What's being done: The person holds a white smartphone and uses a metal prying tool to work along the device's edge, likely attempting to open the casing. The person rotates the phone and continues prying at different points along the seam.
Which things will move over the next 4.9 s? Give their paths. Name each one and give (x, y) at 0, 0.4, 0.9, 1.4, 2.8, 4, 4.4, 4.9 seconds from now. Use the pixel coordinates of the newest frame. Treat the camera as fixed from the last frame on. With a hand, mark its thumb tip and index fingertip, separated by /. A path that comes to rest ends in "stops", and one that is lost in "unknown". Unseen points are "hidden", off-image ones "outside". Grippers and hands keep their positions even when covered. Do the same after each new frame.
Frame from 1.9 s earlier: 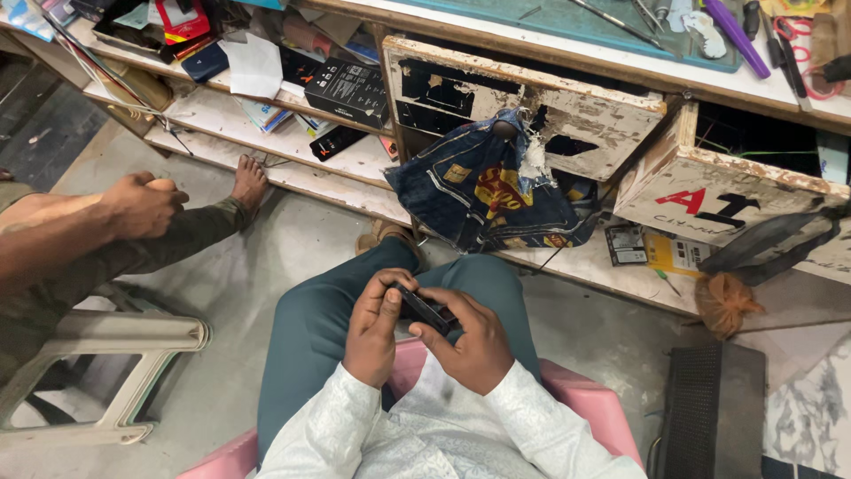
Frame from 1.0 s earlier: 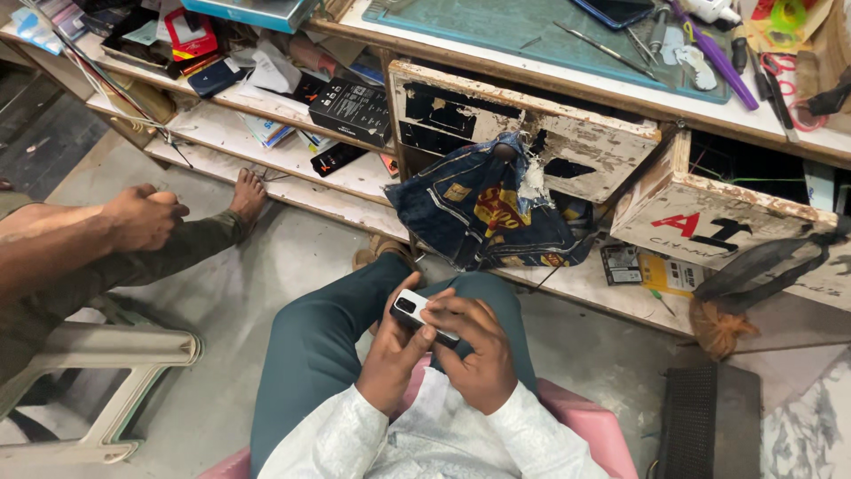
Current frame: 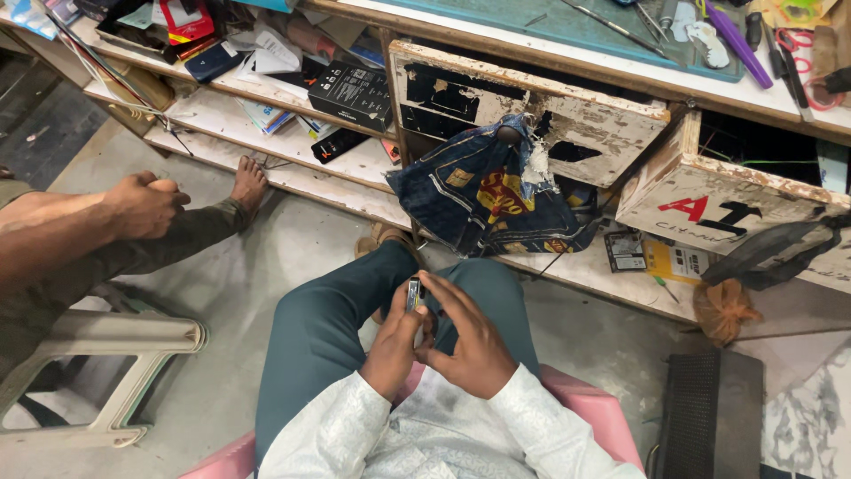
small white smartphone: (414, 303) (413, 311) (431, 322) (431, 327) (437, 334) (434, 330) (423, 327) (426, 325)
left hand: (420, 308)/(424, 278) (433, 318)/(426, 279) (443, 349)/(449, 326) (436, 342)/(438, 285) (442, 345)/(426, 278) (438, 318)/(447, 325) (417, 311)/(430, 329) (423, 312)/(443, 320)
right hand: (417, 354)/(425, 274) (421, 355)/(426, 279) (437, 322)/(428, 289) (432, 328)/(430, 307) (442, 329)/(436, 321) (442, 312)/(435, 290) (448, 299)/(453, 306) (444, 301)/(441, 318)

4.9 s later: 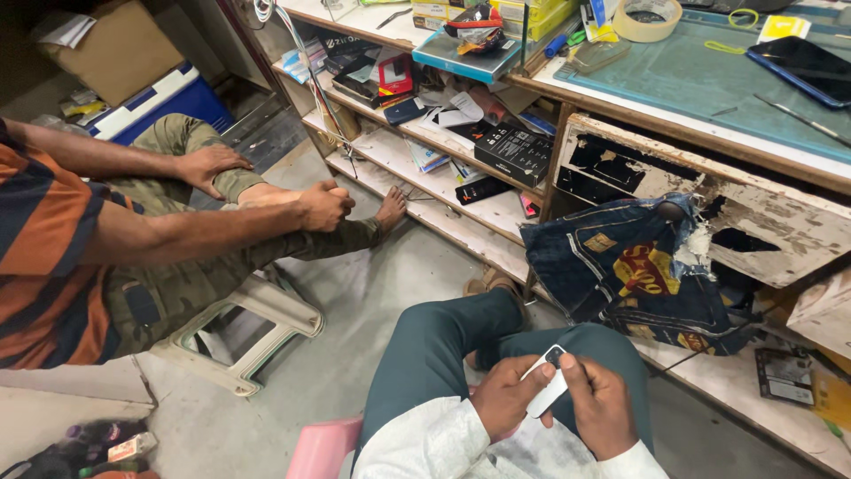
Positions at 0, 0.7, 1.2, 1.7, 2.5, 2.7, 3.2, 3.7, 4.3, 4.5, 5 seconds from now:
left hand: (552, 364)/(567, 380) (560, 378)/(548, 378) (566, 413)/(543, 388) (562, 376)/(549, 383) (551, 370)/(556, 387) (552, 369)/(559, 384) (547, 364)/(556, 391) (543, 360)/(559, 384) (541, 354)/(549, 378) (538, 349)/(541, 375) (537, 351)/(539, 372)
right hand: (568, 363)/(558, 380) (572, 359)/(563, 384) (586, 361)/(564, 381) (573, 357)/(558, 381) (567, 374)/(552, 395) (568, 374)/(552, 402) (562, 372)/(549, 398) (554, 374)/(545, 402) (542, 381)/(550, 411) stops

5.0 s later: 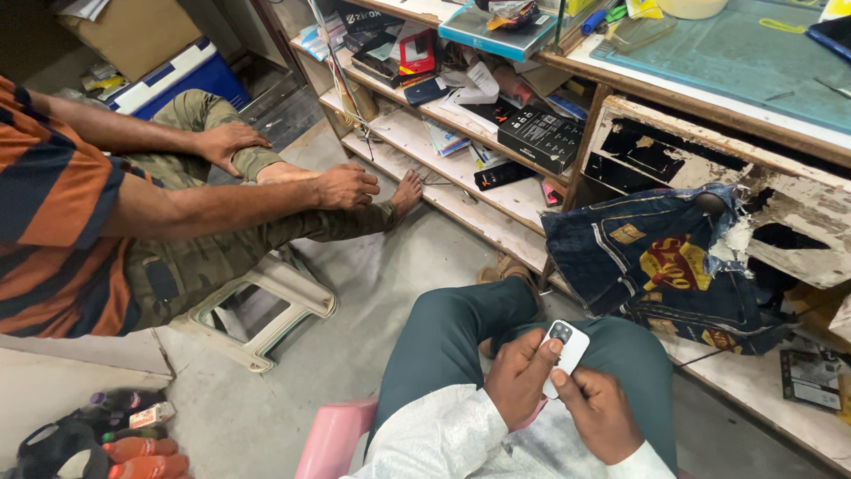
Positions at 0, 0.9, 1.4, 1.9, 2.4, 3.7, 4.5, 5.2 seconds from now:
small white smartphone: (561, 357) (542, 358) (546, 356) (520, 349) (535, 357) (548, 355) (557, 367) (558, 368)
left hand: (557, 341)/(557, 362) (548, 344)/(567, 368) (552, 351)/(572, 335) (512, 320)/(522, 327) (524, 325)/(541, 334) (544, 350)/(565, 314) (568, 387)/(565, 334) (573, 389)/(556, 326)
right hand: (555, 375)/(561, 397) (554, 382)/(558, 414) (558, 383)/(557, 407) (533, 398)/(547, 351) (561, 376)/(551, 343) (540, 397)/(569, 330) (546, 406)/(570, 328) (543, 413)/(563, 327)

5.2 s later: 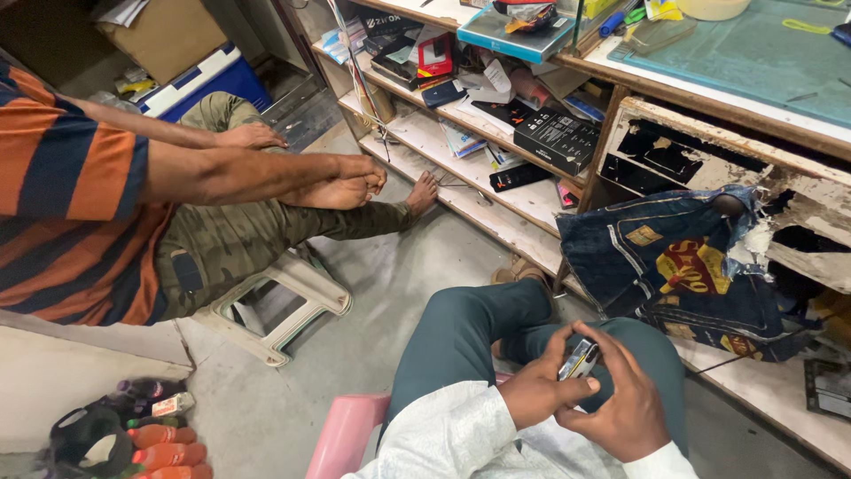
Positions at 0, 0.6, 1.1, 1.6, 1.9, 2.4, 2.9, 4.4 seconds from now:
small white smartphone: (577, 363) (566, 358) (564, 359) (567, 364) (561, 366) (551, 363) (549, 361) (562, 376)
left hand: (591, 385)/(575, 323) (575, 379)/(576, 329) (579, 375)/(576, 326) (579, 378)/(581, 327) (581, 375)/(593, 356) (567, 351)/(577, 360) (552, 337)/(583, 350) (547, 331)/(583, 368)
right hand: (561, 407)/(583, 322) (546, 409)/(570, 320) (536, 409)/(569, 315) (549, 406)/(568, 326) (544, 410)/(568, 323) (539, 411)/(573, 313) (541, 409)/(569, 310) (576, 371)/(572, 332)

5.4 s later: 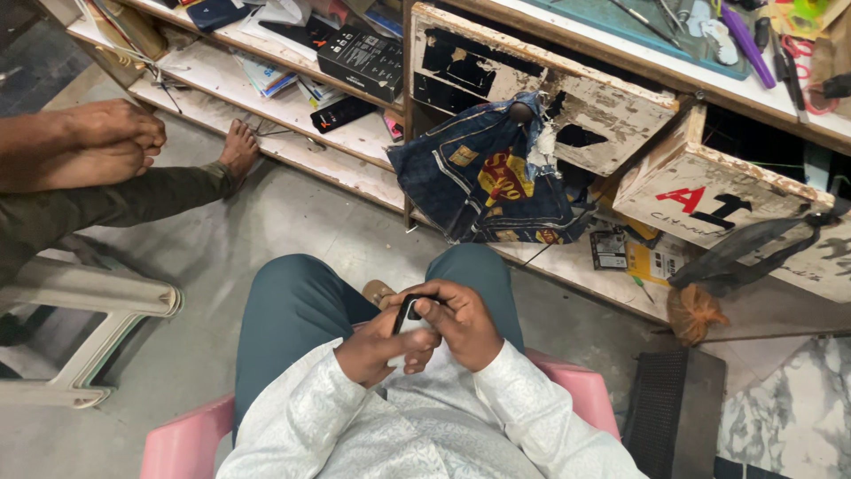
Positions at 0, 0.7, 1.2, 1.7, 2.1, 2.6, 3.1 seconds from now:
small white smartphone: (414, 323) (414, 319) (384, 293) (399, 295) (384, 298) (397, 290) (400, 289)
left hand: (424, 321)/(435, 327) (426, 329)/(432, 324) (367, 276)/(388, 264) (387, 279)/(395, 271) (389, 279)/(391, 276) (387, 276)/(397, 285) (396, 287)/(398, 271)
right hand: (418, 304)/(402, 301) (418, 302)/(401, 286) (387, 334)/(400, 289) (404, 309)/(418, 300) (397, 311)/(405, 305) (415, 295)/(411, 310) (414, 296)/(411, 310)

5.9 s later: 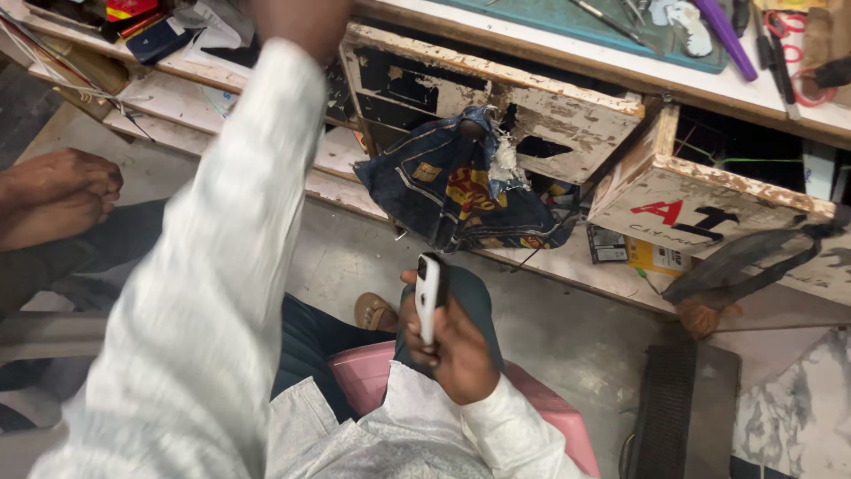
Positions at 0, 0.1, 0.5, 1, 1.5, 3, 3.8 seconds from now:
small white smartphone: (429, 298) (424, 303) (415, 307) (423, 309) (400, 323) (374, 337) (363, 331)
clear phone case: hidden (306, 11) (338, 271) (335, 309) (323, 301) (353, 324) (360, 328)
right hand: (443, 308)/(406, 277) (421, 330)/(409, 277) (394, 357)/(401, 293) (446, 313)/(405, 291) (421, 330)/(381, 305) (374, 357)/(381, 306) (370, 359)/(371, 302)

